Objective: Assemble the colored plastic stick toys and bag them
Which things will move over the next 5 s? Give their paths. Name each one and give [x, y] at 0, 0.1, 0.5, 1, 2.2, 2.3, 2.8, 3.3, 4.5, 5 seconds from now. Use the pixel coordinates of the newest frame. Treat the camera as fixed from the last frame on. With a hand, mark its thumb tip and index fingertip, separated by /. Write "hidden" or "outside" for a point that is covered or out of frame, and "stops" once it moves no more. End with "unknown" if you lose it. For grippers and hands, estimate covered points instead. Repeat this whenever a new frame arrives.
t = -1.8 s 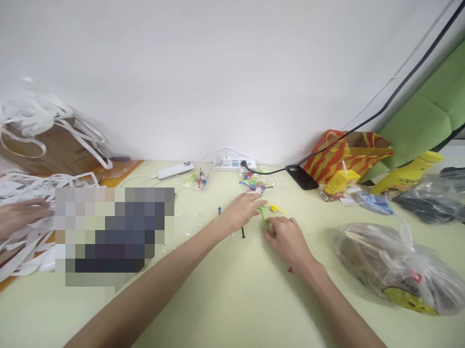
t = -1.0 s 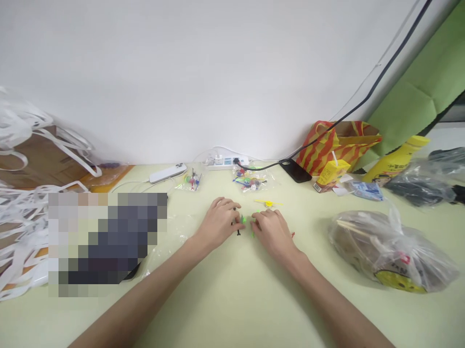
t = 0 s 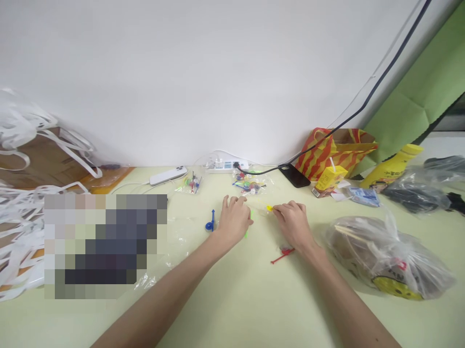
blue suction cup: [209, 226] [209, 226] [209, 226] [209, 226] [209, 226] [209, 226] [209, 226] [209, 226] [210, 228] [199, 227]
yellow plastic stick: [274, 210] [274, 210] [273, 216] [275, 210] hidden hidden hidden hidden hidden [264, 232]
yellow suction cup: [270, 208] [269, 209] [264, 209] [254, 211] [257, 220] stops
red plastic stick: [282, 256] [282, 256] [282, 256] [282, 256] [285, 254] [288, 256] [273, 209] [277, 210] hidden [285, 223]
red suction cup: [286, 251] [286, 251] [286, 251] [286, 251] [285, 251] [288, 251] [270, 208] [272, 209] hidden [273, 223]
left hand: [251, 221]/[248, 223] [250, 221]/[247, 223] [262, 221]/[256, 211] [255, 216]/[256, 218] [284, 253]/[288, 257] [287, 254]/[291, 255] [269, 214]/[272, 210] [265, 210]/[271, 208] [212, 231]/[218, 223] [200, 231]/[205, 226]
right hand: [276, 211]/[272, 215] [275, 211]/[271, 214] [269, 215]/[266, 218] [280, 211]/[275, 215] [287, 202]/[283, 205] [291, 199]/[287, 205] [272, 211]/[270, 221] [281, 212]/[283, 220] [257, 220]/[259, 226] [213, 235]/[216, 235]

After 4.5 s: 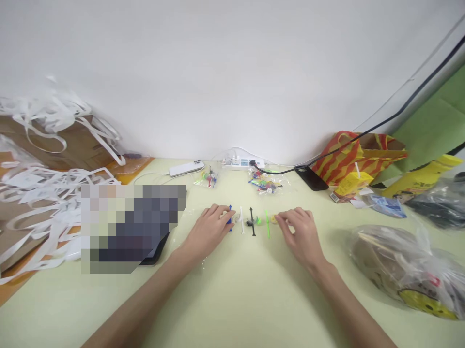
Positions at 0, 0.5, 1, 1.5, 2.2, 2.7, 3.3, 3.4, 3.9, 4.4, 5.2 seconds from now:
blue plastic stick: [230, 218] [230, 218] [230, 218] [226, 220] [222, 217] [225, 243] [231, 246] [232, 246] [223, 220] [223, 223] [224, 216]
blue suction cup: [228, 221] [217, 219] [213, 213] [202, 210] [205, 211] [229, 233] [231, 240] [231, 240] [221, 218] [220, 219] hidden
white suction cup: [238, 218] [238, 218] [238, 218] [238, 218] [238, 218] [238, 218] [238, 218] [238, 218] [238, 218] [238, 219] [229, 223]
left hand: [230, 225]/[236, 218] [219, 223]/[224, 219] [216, 218]/[217, 213] [211, 212]/[207, 207] [213, 216]/[214, 208] [230, 239]/[233, 231] [234, 247]/[237, 240] [234, 245]/[236, 240] [222, 223]/[226, 218] [222, 225]/[227, 218] [232, 225]/[233, 218]
right hand: [278, 218]/[278, 225] [232, 228]/[235, 229] [231, 231]/[234, 234] [237, 214]/[235, 220] [236, 211]/[226, 217] [240, 232]/[233, 240] [239, 233]/[239, 242] [239, 233]/[239, 239] [258, 231]/[253, 234] [239, 223]/[239, 216] [235, 225]/[226, 221]

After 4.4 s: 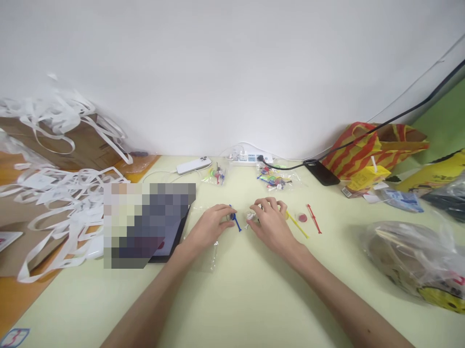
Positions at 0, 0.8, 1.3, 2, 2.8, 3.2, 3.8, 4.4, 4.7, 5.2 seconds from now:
blue plastic stick: [236, 220] [238, 214] [239, 209] stops
white plastic stick: [248, 223] [248, 223] [248, 223] [241, 217] [257, 224] [259, 223] [258, 222] [259, 226] [258, 223] [251, 221]
white suction cup: [250, 216] [241, 220] [235, 213] [236, 213] [250, 228] [249, 227] [249, 225] [252, 229] [252, 227] [248, 224]
left hand: [235, 222]/[239, 215] [247, 222]/[247, 216] [234, 216]/[241, 212] [237, 220]/[240, 212] [256, 234]/[250, 228] [256, 234]/[250, 228] [253, 232]/[248, 222] [252, 236]/[254, 227] [251, 235]/[251, 225] [247, 232]/[247, 223]
right hand: [251, 220]/[251, 213] [248, 222]/[240, 219] [256, 214]/[257, 219] [253, 210]/[250, 214] [260, 226]/[254, 230] [257, 225]/[252, 228] [259, 224]/[258, 231] [256, 225]/[256, 229] [258, 225]/[253, 228] [254, 232]/[247, 225]

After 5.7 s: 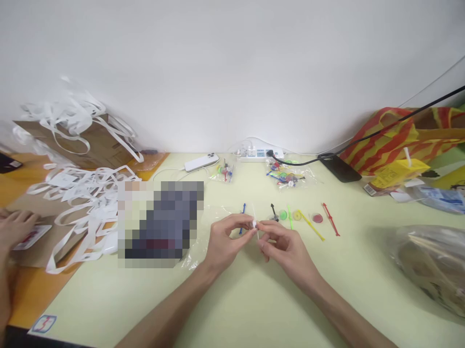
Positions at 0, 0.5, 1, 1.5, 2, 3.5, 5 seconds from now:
white plastic stick: [257, 229] [258, 223] [251, 218] [248, 216] hidden [248, 209] [248, 209]
black plastic stick: [274, 212] [274, 212] [274, 212] [274, 212] [274, 212] [267, 227] [269, 238]
black suction cup: [275, 218] [275, 218] [275, 218] [273, 220] [270, 223] [258, 225] [266, 237]
left hand: [255, 232]/[255, 223] [253, 223]/[257, 217] [247, 213]/[256, 210] [248, 215]/[254, 210] [259, 227]/[260, 207] [259, 232]/[258, 220] [264, 238]/[264, 228]
right hand: [257, 240]/[252, 230] [280, 222]/[274, 219] [277, 222]/[275, 217] [280, 220]/[270, 220] [276, 223]/[268, 222] [273, 228]/[267, 231] [267, 232]/[270, 238]

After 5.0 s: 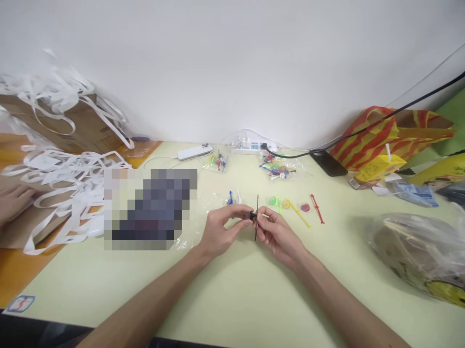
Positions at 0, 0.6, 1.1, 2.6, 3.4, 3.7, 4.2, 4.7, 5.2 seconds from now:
black plastic stick: [256, 217] [256, 225] [255, 198] [246, 207] stops
black suction cup: [253, 216] [253, 222] [251, 196] hidden hidden hidden hidden hidden hidden
green plastic stick: hidden hidden [284, 214] [284, 214] [280, 209] [276, 210] [267, 208] [266, 211] [262, 212]
green suction cup: [272, 201] [272, 201] [272, 201] [262, 216] [255, 209] stops
left hand: [252, 221]/[253, 212] [253, 225]/[256, 219] [250, 201]/[254, 197] [257, 218]/[267, 212] [254, 214]/[258, 208] [254, 214]/[256, 210] [254, 214]/[256, 209] [256, 216]/[257, 208] [256, 217]/[259, 208]
right hand: [256, 215]/[258, 221] [255, 219]/[259, 229] [286, 195]/[289, 202] [264, 219]/[267, 209] [284, 205]/[280, 209] [281, 206]/[276, 212] [271, 210]/[269, 215] [265, 208]/[266, 212] [260, 212]/[261, 209]

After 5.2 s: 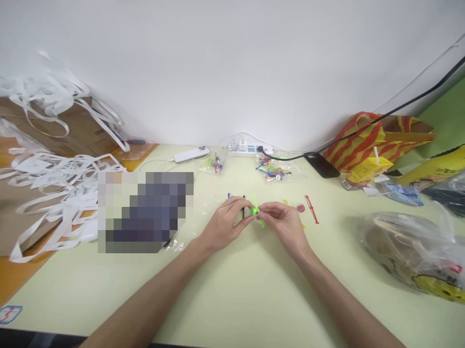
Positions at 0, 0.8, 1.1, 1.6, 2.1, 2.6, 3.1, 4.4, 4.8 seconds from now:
green suction cup: [255, 211] [253, 210] [251, 210] [252, 213] [255, 213] [258, 204] stops
yellow suction cup: hidden [284, 204] [284, 204] [284, 204] [284, 204] [284, 204] [285, 203] [271, 234] [276, 235]
left hand: [253, 219]/[256, 210] [251, 216]/[253, 211] [249, 215]/[251, 209] [251, 218]/[253, 212] [255, 219]/[256, 205] [247, 210]/[250, 198] [245, 209]/[252, 201] [254, 219]/[263, 213] [254, 221]/[263, 214]
right hand: [256, 213]/[258, 211] [262, 220]/[256, 219] [262, 222]/[254, 224] [263, 224]/[252, 225] [262, 215]/[255, 210] [268, 202]/[262, 202] [287, 207]/[283, 202] [281, 221]/[280, 229] [274, 249]/[277, 240]

